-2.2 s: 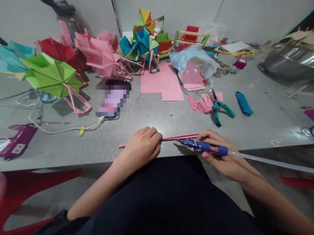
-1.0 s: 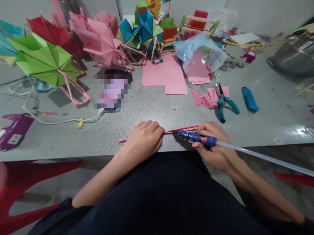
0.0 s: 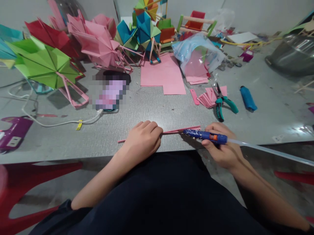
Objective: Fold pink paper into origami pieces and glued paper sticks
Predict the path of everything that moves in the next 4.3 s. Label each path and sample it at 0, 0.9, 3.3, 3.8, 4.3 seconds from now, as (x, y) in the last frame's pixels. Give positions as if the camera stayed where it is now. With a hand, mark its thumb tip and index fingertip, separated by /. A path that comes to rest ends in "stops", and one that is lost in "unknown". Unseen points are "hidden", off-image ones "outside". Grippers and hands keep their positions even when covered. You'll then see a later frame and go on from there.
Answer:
blue hot glue gun: (207, 136) (212, 135) hidden (286, 108) (286, 108)
left hand: (158, 134)/(159, 136) (158, 134)/(159, 136) (161, 136)/(170, 133) (168, 136)/(170, 134) (176, 141)/(179, 129)
right hand: (200, 139)/(208, 143) (206, 137)/(213, 140) unknown

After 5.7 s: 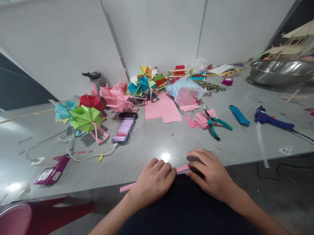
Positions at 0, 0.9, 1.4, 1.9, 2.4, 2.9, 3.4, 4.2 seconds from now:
blue hot glue gun: (272, 121) (267, 117) (257, 119) (209, 152) (203, 152) (195, 152) (195, 152) (203, 151)
thin pink paper stick: (161, 175) (151, 156) stops
left hand: (173, 175)/(174, 171) (160, 154)/(161, 158) stops
right hand: (188, 170)/(188, 167) (264, 120)/(270, 114) (256, 124)/(256, 129) (212, 160)/(213, 162) (203, 157)/(208, 161) (195, 158)/(202, 161) (194, 157)/(202, 160) (201, 155)/(211, 159)

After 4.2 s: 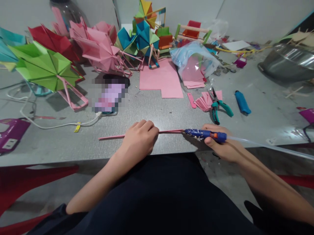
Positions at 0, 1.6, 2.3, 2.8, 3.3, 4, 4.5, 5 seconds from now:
blue hot glue gun: (207, 135) (266, 109) (271, 111) stops
thin pink paper stick: (141, 134) (148, 136) (155, 135) (155, 134) (147, 136) (145, 135) (138, 159) (174, 76)
left hand: (153, 132)/(153, 136) (178, 151)/(175, 132) (180, 156)/(176, 131) (172, 155)/(165, 132) (130, 153)/(120, 132) (168, 157)/(165, 132) (153, 156)/(158, 154) (150, 103)/(161, 108)
right hand: (202, 139)/(207, 143) (265, 108)/(272, 104) (178, 142)/(177, 133) (180, 135)/(179, 138) (180, 136)/(180, 139) (171, 141)/(173, 132) (193, 127)/(194, 134) (168, 82)/(172, 94)

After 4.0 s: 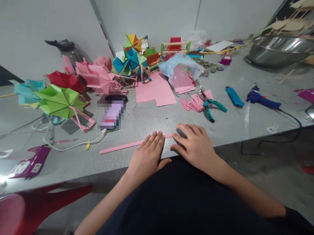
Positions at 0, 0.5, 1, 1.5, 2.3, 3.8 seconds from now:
thin pink paper stick: (140, 142) (130, 161) (150, 95) (141, 100) (137, 98) (137, 98)
long pink paper sheet: (163, 89) (163, 89) (160, 90) (160, 91) (158, 110) (169, 146)
left hand: (171, 161)/(165, 138) (155, 162)/(160, 159) (144, 115)/(154, 117) (140, 117)/(145, 113) (148, 120)/(150, 112) (149, 162)/(148, 150)
right hand: (171, 145)/(172, 137) (187, 129)/(189, 135) (159, 93)/(165, 103) (156, 111)/(161, 102) (153, 138)/(156, 131) (191, 158)/(186, 162)

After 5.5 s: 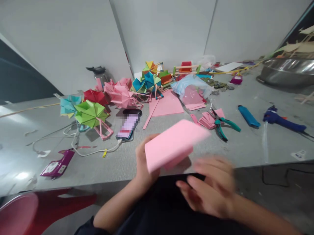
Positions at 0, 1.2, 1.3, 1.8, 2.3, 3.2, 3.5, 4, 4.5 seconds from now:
long pink paper sheet: (174, 144) (171, 157) (171, 157) (171, 155) (171, 155) (171, 156) (175, 148) (179, 143) (174, 147)
left hand: (168, 145)/(166, 146) (162, 171)/(163, 175) (160, 171)/(161, 174) (161, 166)/(159, 170) (152, 165)/(149, 170) (135, 167)/(136, 167) (163, 180)/(169, 168) (184, 175)/(192, 163) (181, 175)/(180, 157)

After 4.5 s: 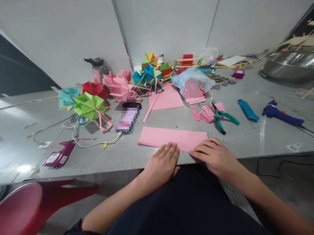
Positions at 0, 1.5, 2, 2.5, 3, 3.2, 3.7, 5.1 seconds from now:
long pink paper sheet: (173, 140) (169, 147) (172, 149) (172, 150) (172, 149) (172, 149) (175, 148) (177, 149)
left hand: (179, 166)/(179, 149) (165, 166)/(165, 153) (166, 165)/(167, 164) (167, 160)/(162, 163) (153, 155)/(150, 157) (145, 155)/(145, 156) (156, 166)/(163, 159) (161, 164)/(161, 162)
right hand: (203, 155)/(189, 155) (204, 162)/(204, 161) (195, 162)/(194, 162) (186, 160)/(186, 164) (193, 153)/(194, 159) (197, 152)/(199, 158) (202, 152)/(202, 154) (199, 163)/(200, 157)

